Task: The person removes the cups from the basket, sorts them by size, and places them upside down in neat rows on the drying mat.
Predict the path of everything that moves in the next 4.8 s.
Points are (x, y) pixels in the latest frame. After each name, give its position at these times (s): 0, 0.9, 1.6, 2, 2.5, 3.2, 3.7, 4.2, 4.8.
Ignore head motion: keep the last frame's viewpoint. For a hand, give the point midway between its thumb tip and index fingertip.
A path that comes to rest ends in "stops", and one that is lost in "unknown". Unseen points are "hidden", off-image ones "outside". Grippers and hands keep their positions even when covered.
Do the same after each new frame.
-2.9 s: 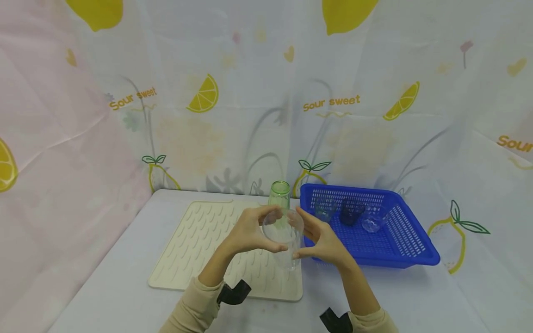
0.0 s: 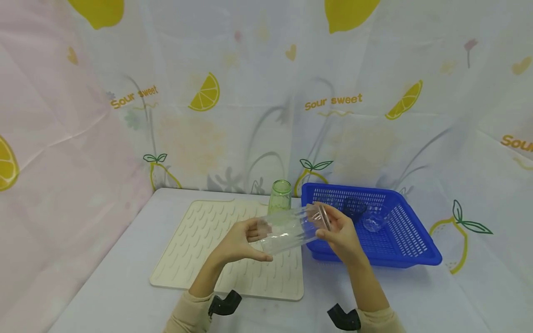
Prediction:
tall clear glass: (292, 228) (288, 221) (285, 218) (277, 215) (271, 211) (255, 202) (250, 198) stops
left hand: (265, 239) (238, 252) (169, 275) (163, 282) stops
right hand: (310, 218) (295, 206) (285, 204) (279, 201) (273, 198) (254, 187) (245, 183) stops

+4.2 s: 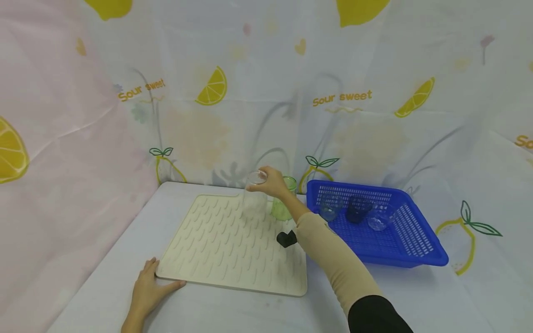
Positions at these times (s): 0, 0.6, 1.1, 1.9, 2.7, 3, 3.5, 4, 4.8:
right hand: (248, 178) (252, 179) (251, 180) (253, 180) (255, 182) (258, 185) (269, 201) (293, 211) (330, 224)

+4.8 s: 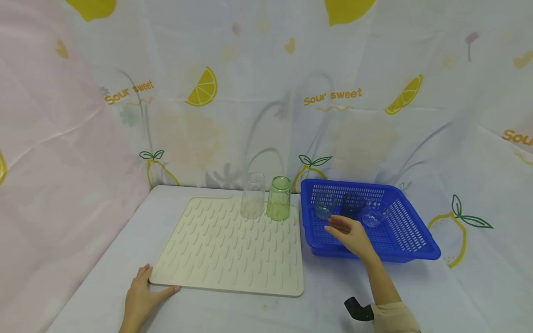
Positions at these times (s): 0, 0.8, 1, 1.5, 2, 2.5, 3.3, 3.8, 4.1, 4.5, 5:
right hand: (325, 223) (355, 221) (362, 218) (372, 210) (373, 202) (375, 201) (378, 208) (374, 210) stops

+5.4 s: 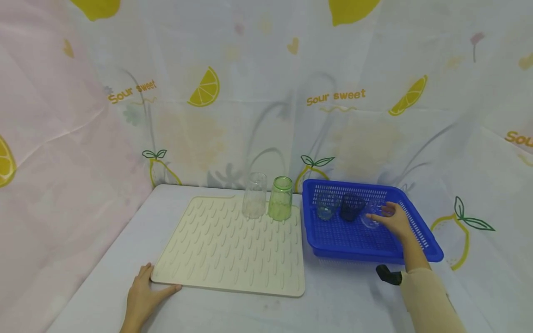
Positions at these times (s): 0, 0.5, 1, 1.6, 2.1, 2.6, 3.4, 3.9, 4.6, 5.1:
short clear glass cup: (373, 215) (374, 217) (373, 218) (366, 221) (350, 230) (329, 235) (310, 239) (302, 239) (295, 239) (292, 242)
left hand: (161, 278) (161, 278) (161, 279) (160, 279) (161, 278) (161, 278) (160, 279) (174, 267) (245, 243) (272, 240)
right hand: (376, 209) (377, 211) (376, 211) (367, 215) (348, 225) (327, 232) (301, 239) (295, 240) (288, 239) (284, 243)

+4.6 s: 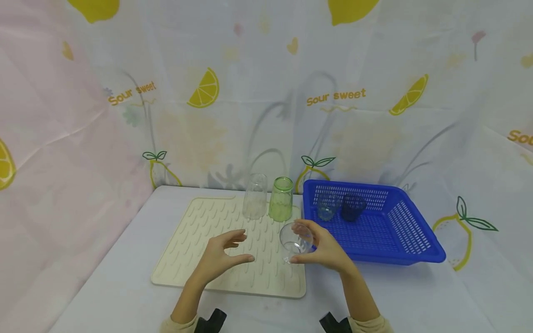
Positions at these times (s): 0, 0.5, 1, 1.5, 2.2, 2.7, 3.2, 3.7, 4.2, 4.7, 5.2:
left hand: (245, 245) (272, 241) (282, 243) (285, 246) (283, 239) (280, 238) (276, 243) (277, 247) (276, 249) (274, 252) (244, 257)
right hand: (288, 240) (285, 244) (283, 246) (284, 247) (279, 262) (283, 262) (299, 245) (301, 238) (301, 236) (300, 235) (293, 235)

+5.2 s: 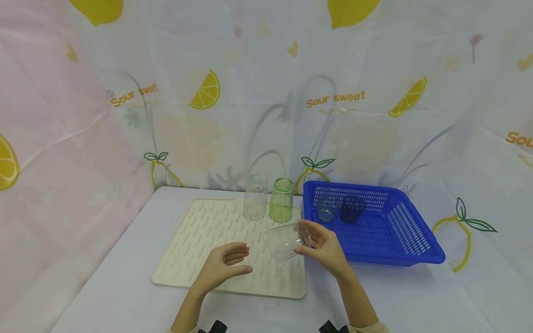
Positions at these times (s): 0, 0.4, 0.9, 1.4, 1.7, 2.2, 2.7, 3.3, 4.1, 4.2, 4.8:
short clear glass cup: (289, 241) (287, 242) (285, 243) (283, 245) (282, 245) (279, 246) stops
left hand: (244, 257) (203, 264) (160, 276) stops
right hand: (293, 236) (291, 236) (286, 237) (280, 239) (278, 239) (276, 239) (274, 237) (273, 238) (277, 238) (277, 237) (293, 233)

